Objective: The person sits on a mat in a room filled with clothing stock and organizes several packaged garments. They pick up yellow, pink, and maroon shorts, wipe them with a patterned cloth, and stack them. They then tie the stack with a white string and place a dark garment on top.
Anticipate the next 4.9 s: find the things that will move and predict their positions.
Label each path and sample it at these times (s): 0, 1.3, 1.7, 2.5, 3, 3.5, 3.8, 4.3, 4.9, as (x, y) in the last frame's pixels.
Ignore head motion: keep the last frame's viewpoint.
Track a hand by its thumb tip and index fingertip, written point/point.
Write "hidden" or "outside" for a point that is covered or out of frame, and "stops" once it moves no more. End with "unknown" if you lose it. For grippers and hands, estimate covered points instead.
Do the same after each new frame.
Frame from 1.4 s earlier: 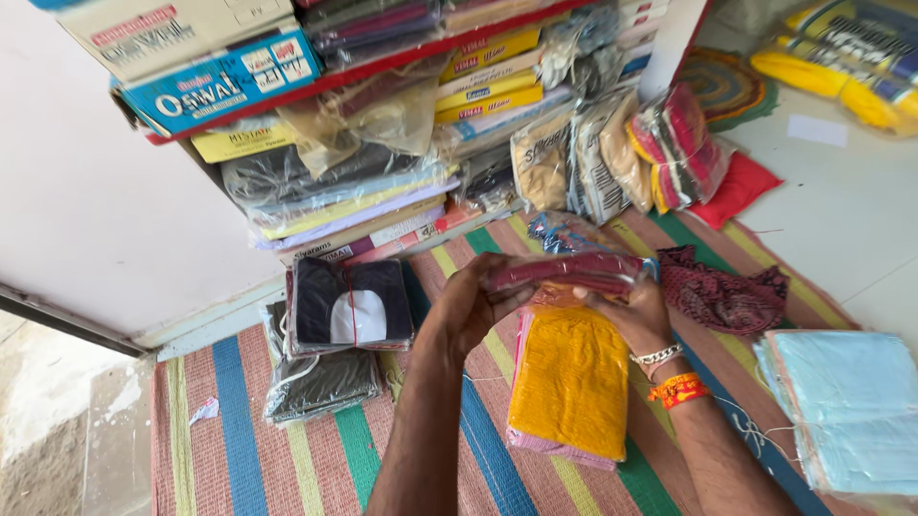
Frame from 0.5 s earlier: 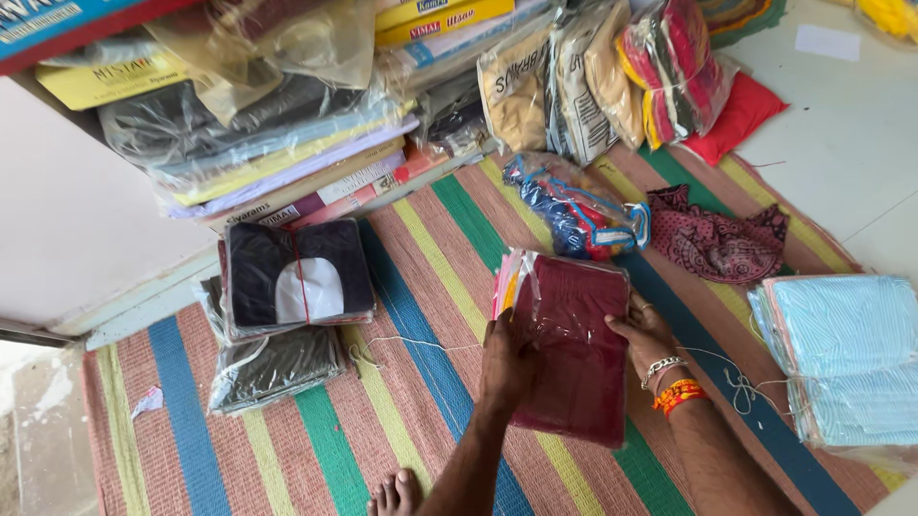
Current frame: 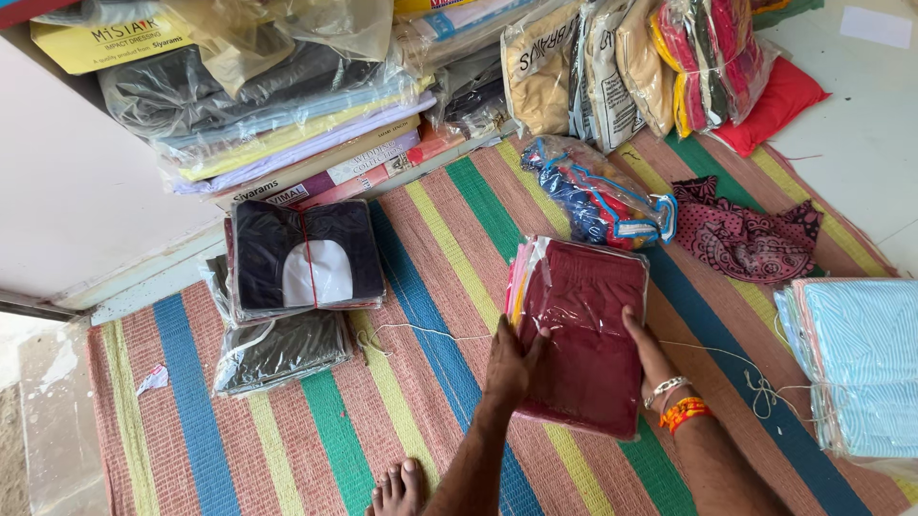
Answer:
white string: (703, 350) (723, 358) (723, 389) (689, 369) (714, 396) (698, 371) (611, 341) (681, 280) (708, 278)
left hand: (548, 330)/(504, 312) (453, 349)/(464, 338) (472, 316)/(469, 309) (450, 298)/(472, 289) (382, 240)/(403, 227) (665, 283)/(695, 256) (747, 267)/(758, 236) (659, 301)/(662, 296) (700, 297)/(693, 279)
right hand: (626, 305)/(623, 307) (654, 363)/(652, 348) (647, 342)/(650, 330) (733, 354)/(716, 341) (771, 357)/(737, 350) (655, 295)/(636, 284) (632, 267)/(632, 278) (732, 235)/(705, 257) (750, 234)/(718, 254)

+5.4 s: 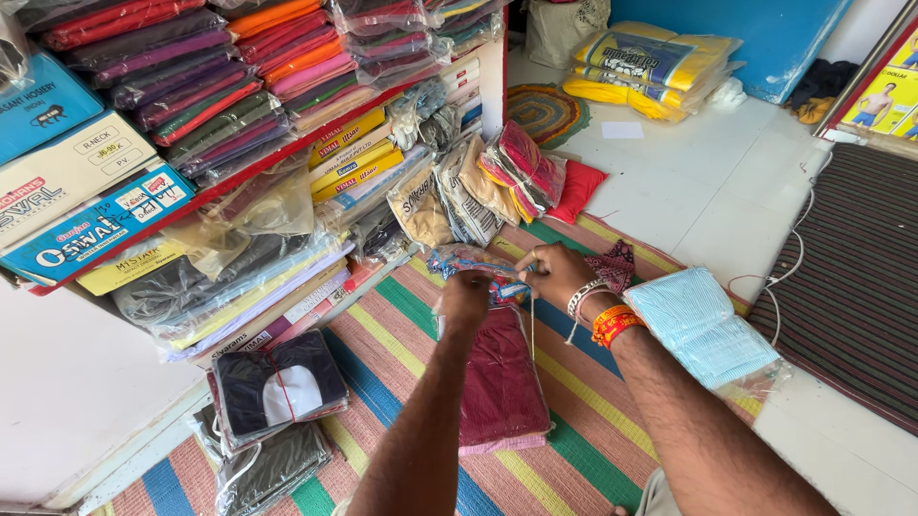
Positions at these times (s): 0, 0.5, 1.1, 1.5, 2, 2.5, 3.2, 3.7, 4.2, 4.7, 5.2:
white string: (531, 301) (533, 310) (515, 302) (510, 309) (515, 316) (509, 320) (518, 314) (526, 311) (522, 323) (490, 364) (508, 355)
left hand: (488, 279)/(493, 279) (530, 298)/(532, 300) (508, 289)/(511, 297) (504, 287)/(503, 292) (509, 287)/(497, 290) (501, 298)/(508, 293) (512, 286)/(504, 280) (491, 283)/(514, 290) (453, 295)/(475, 304) (411, 336)/(400, 345) (448, 334)/(461, 337)
right hand: (523, 278)/(521, 273) (530, 264)/(527, 258) (522, 298)/(515, 295) (516, 307)/(511, 304) (515, 306)/(519, 305) (512, 306)/(515, 299) (519, 301)/(523, 296) (544, 301)/(543, 306) (588, 306)/(585, 308) (571, 342)/(570, 346) (552, 346)/(550, 354)

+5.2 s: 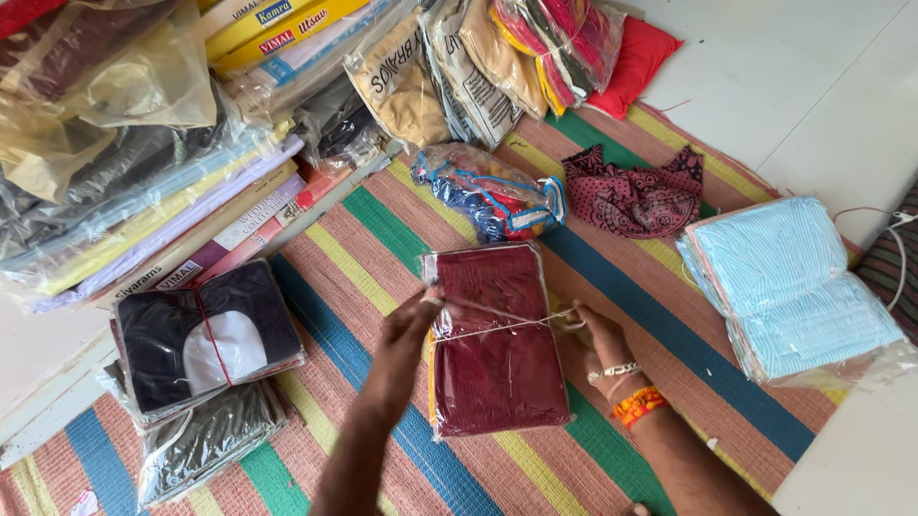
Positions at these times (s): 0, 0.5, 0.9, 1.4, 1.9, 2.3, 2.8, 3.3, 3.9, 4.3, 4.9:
white string: (516, 324) (513, 332) (499, 325) (532, 323) (484, 335) (500, 334) (507, 333) (519, 331) (566, 304) (567, 313) (567, 297)
left hand: (427, 302)/(447, 304) (457, 303)/(479, 319) (445, 317)/(439, 317) (513, 308)/(525, 315) (540, 313)/(554, 338) (548, 323)/(562, 348) (503, 324)/(522, 353) (455, 301)/(469, 321) (574, 233)/(564, 209) (552, 330)/(564, 315) (559, 330)/(562, 319)
right hand: (578, 304)/(574, 316) (588, 286)/(580, 289) (574, 279)/(562, 285) (565, 321)/(570, 308) (551, 291)/(570, 289) (557, 324)/(577, 298) (551, 313)/(566, 305) (587, 273)/(573, 286) (555, 312)/(567, 338) (569, 311)/(565, 335) (574, 308)/(577, 334)

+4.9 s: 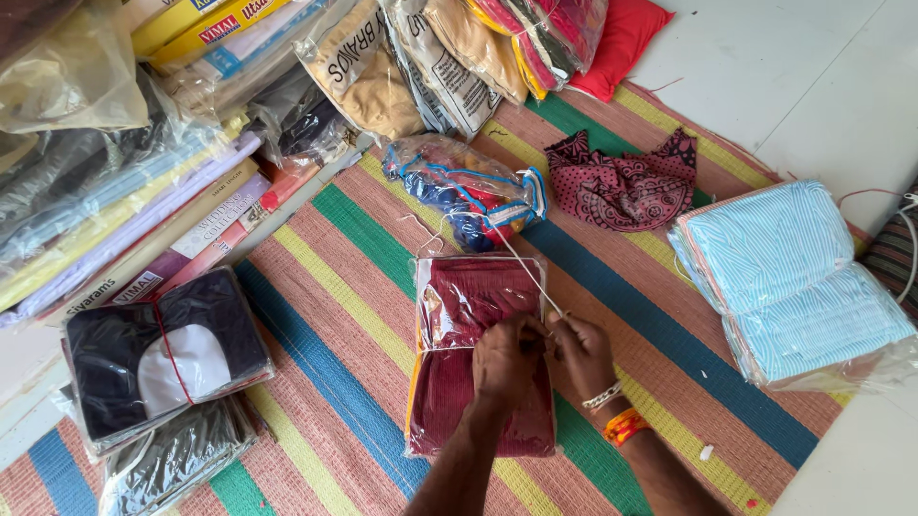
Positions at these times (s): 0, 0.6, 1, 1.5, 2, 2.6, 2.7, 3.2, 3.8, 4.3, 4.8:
white string: (548, 307) (543, 314) (549, 329) (546, 339) (545, 342) (544, 339) (545, 339) (546, 338) (546, 343) (543, 340) (531, 342)
left hand: (538, 344)/(541, 333) (538, 342)/(545, 338) (535, 345)/(543, 335) (541, 350)/(548, 342) (541, 351)/(545, 345) (544, 353)/(543, 340) (543, 353)/(540, 343) (528, 362)/(558, 343) (509, 363)/(516, 350) (526, 350)/(522, 347) (527, 351)/(536, 353)
right hand: (555, 318)/(560, 346) (527, 282)/(553, 288) (597, 281)/(615, 296) (550, 361)/(549, 345) (550, 358)/(546, 349) (547, 359)/(547, 350) (550, 360)/(548, 349) (551, 363)/(549, 349) (548, 356)/(549, 353) (540, 354)/(544, 349) (542, 348)/(536, 340)

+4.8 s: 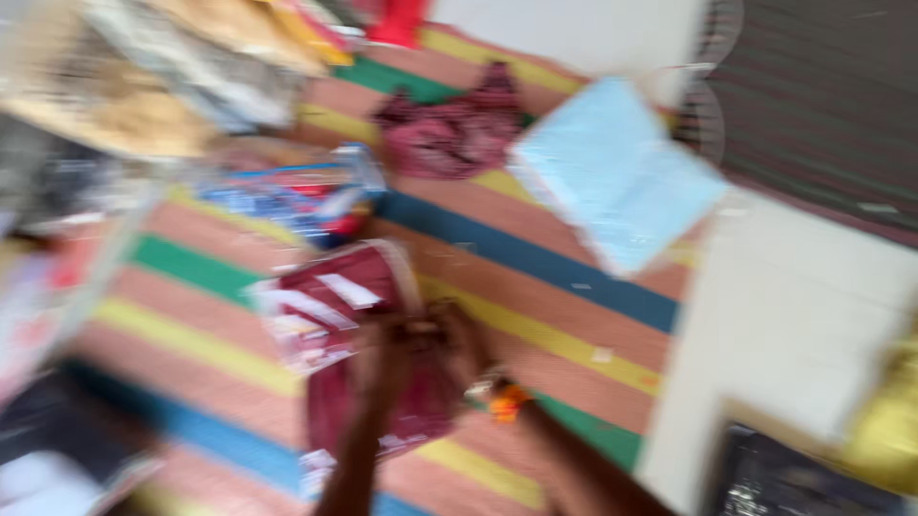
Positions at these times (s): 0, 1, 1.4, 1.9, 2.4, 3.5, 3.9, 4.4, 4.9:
white string: (416, 318) (439, 312) (440, 305) (430, 309) (431, 314) (306, 386) (516, 322) stops
dark navy garment in plastic packet: (796, 480) hidden hidden hidden hidden hidden outside outside hidden
left hand: (413, 330)/(425, 328) (436, 339)/(422, 333) (426, 335)/(421, 332) (414, 325)/(406, 319) (422, 342)/(414, 326) (248, 408)/(235, 413) (429, 324)/(414, 300) (526, 497)/(444, 345) unknown
right hand: (427, 321)/(418, 315) (444, 335)/(436, 324) (444, 333)/(438, 319) (432, 313)/(431, 315) (446, 297)/(442, 289) (639, 376)/(648, 338) (708, 459)/(728, 414) outside unknown

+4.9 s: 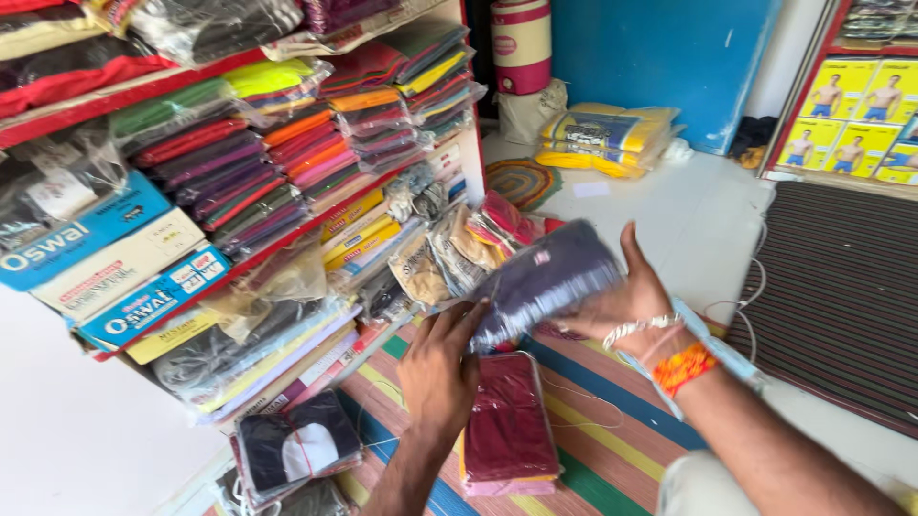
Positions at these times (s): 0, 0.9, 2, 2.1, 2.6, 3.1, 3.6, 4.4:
dark navy garment in plastic packet: (542, 284) (556, 284) (662, 336) (659, 335) (567, 306) (507, 346) (434, 282) (464, 355)
pink patterned cloth: hidden hidden (565, 314) (571, 320) (517, 268) (496, 270) (461, 311) (418, 316)
left hand: (462, 349)/(473, 302) (441, 361)/(403, 315) (573, 369)/(575, 352) (575, 360)/(569, 337) (505, 240)/(499, 256) (527, 310)/(500, 254) (491, 319)/(448, 291) (411, 284)/(401, 290)
right hand: (625, 223)/(556, 256) (572, 249)/(564, 252) (660, 316)/(655, 325) (654, 315)/(649, 323) (584, 274)/(566, 276) (525, 274)/(500, 278) (486, 276)/(444, 288) (472, 317)/(450, 321)

